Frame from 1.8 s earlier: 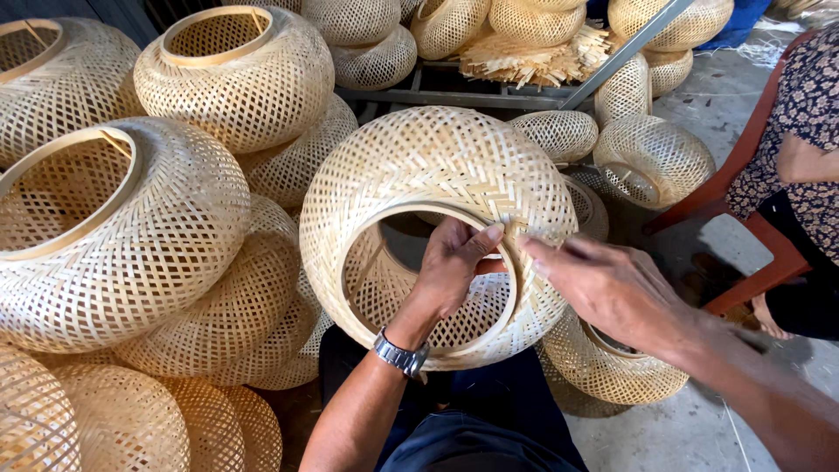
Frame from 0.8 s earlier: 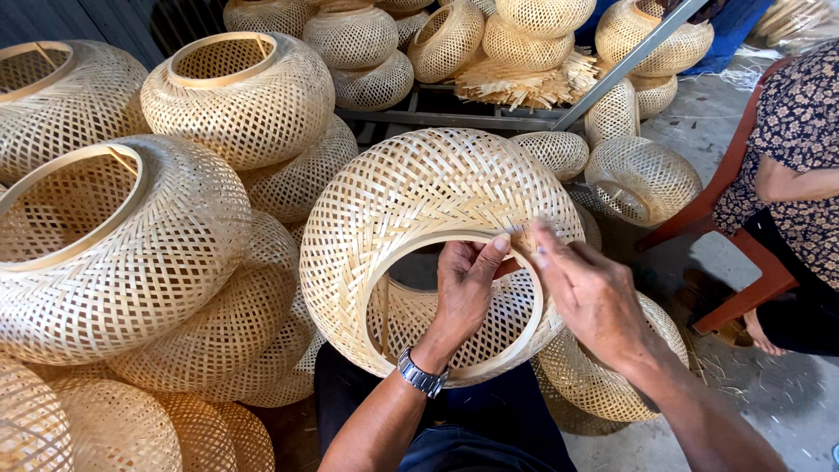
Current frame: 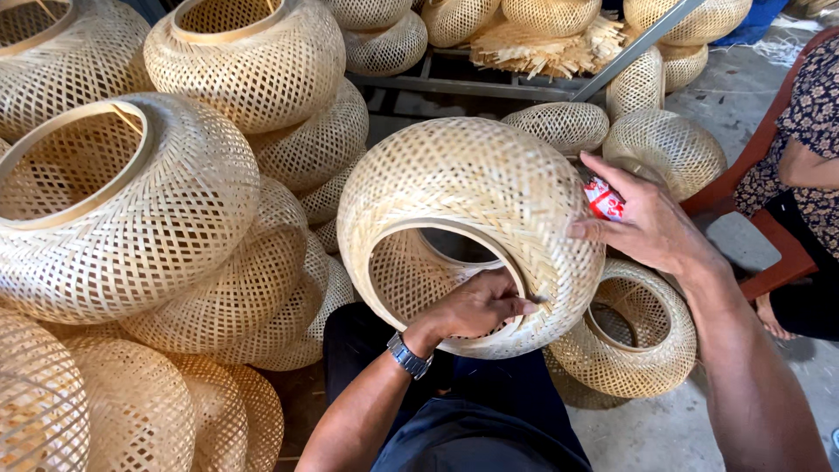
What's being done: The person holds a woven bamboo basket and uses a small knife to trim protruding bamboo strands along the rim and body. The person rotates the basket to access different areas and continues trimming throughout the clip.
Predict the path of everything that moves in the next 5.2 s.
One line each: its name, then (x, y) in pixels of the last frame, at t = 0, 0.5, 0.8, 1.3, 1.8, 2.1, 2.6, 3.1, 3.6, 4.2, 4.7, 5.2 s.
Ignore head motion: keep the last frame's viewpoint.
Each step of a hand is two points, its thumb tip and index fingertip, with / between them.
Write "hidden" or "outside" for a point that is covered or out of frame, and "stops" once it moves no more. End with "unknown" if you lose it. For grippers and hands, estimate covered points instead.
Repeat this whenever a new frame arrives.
round woven bamboo basket: (469, 233) (497, 241) (493, 239) (474, 217) (477, 217) (471, 213) (457, 219) (436, 205) (443, 210) (449, 214) (465, 226) (448, 212)
knife with red-and-white wrap: (603, 201) (649, 238) (634, 249) (624, 269) (573, 289) (561, 284) (567, 274) (557, 270) (562, 266) (558, 259) (563, 252) (562, 259)
left hand: (534, 309)/(539, 301) (532, 287)/(535, 263) (494, 229)/(507, 216) (454, 193)/(463, 179) (438, 183)/(449, 172) (443, 182)/(448, 166) (438, 182)/(445, 166) (429, 183)/(429, 164) (425, 174)/(432, 162) (425, 172)/(432, 160) (432, 169)/(441, 165) (440, 159)/(447, 152)
right hand: (572, 237)/(587, 158) (612, 267)/(625, 200) (589, 271)/(615, 204) (605, 275)/(609, 227) (563, 304)/(571, 230) (553, 305)/(548, 227) (549, 297)/(528, 248) (548, 290)/(561, 220) (554, 287)/(556, 209) (552, 280)/(535, 195) (566, 278)/(522, 240) (580, 275)/(522, 243)

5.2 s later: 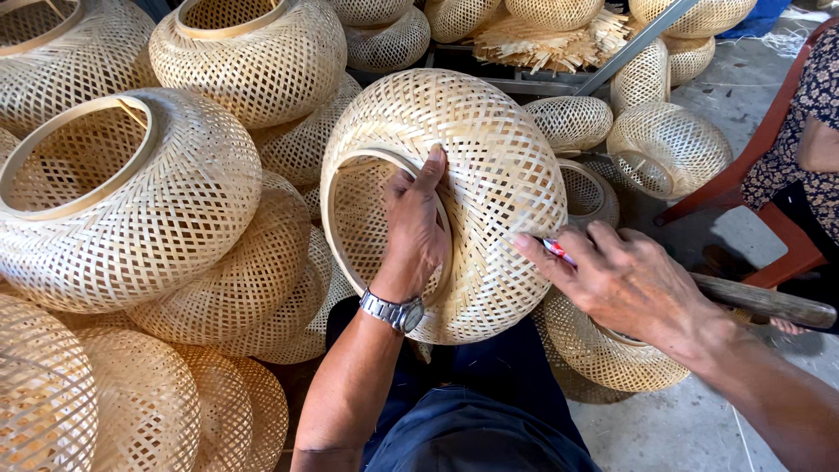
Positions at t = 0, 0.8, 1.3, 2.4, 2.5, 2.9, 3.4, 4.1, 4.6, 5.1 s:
round woven bamboo basket: (443, 206) (428, 191) (410, 176) (440, 194) (426, 192) (436, 189) (427, 189) (409, 189) (413, 196) (413, 196)
knife with red-and-white wrap: (557, 250) (534, 245) (522, 244) (558, 243) (579, 225) (569, 233) (557, 244) (509, 239) (532, 239) (518, 252)
left hand: (434, 152)/(441, 145) (418, 154)/(410, 139) (420, 157)/(410, 141) (434, 160)/(427, 142) (431, 159)/(423, 141) (404, 154)/(403, 140) (394, 155)/(392, 142) (402, 157)/(395, 145) (413, 166)/(404, 154) (411, 177)/(400, 170)
right hand: (576, 267)/(517, 235) (525, 266)/(534, 198) (518, 266)/(520, 193) (539, 264)/(518, 230) (555, 246)/(543, 208) (626, 203)/(617, 170) (551, 263)/(553, 198) (511, 261)/(495, 199) (513, 261)/(502, 222) (513, 260)/(513, 221)

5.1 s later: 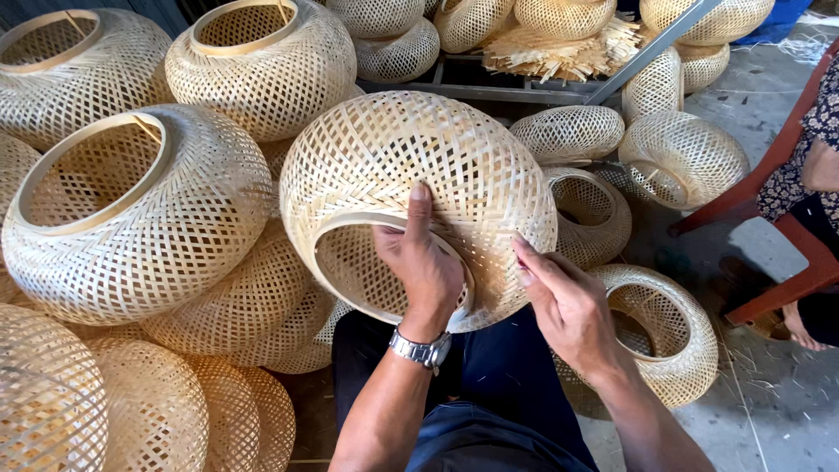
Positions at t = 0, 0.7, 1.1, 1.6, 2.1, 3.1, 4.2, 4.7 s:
round woven bamboo basket: (418, 210) (412, 205) (411, 216) (410, 208) (404, 217) (394, 198) (399, 201) (383, 193)
knife with red-and-white wrap: (524, 266) (516, 254) (525, 253) (516, 253) (519, 256) (507, 254) (524, 253) (506, 253)
left hand: (416, 191)/(405, 184) (410, 193)/(394, 181) (410, 194)/(391, 180) (410, 192)/(394, 180) (412, 194)/(390, 179) (404, 194)/(386, 180) (389, 187)/(375, 174) (396, 188)/(375, 175)
right hand: (520, 274)/(520, 235) (505, 269)/(524, 204) (506, 261)/(502, 218) (508, 268)/(524, 204) (498, 262)/(504, 216) (493, 266)/(522, 190) (506, 267)/(514, 218) (491, 269)/(509, 192)

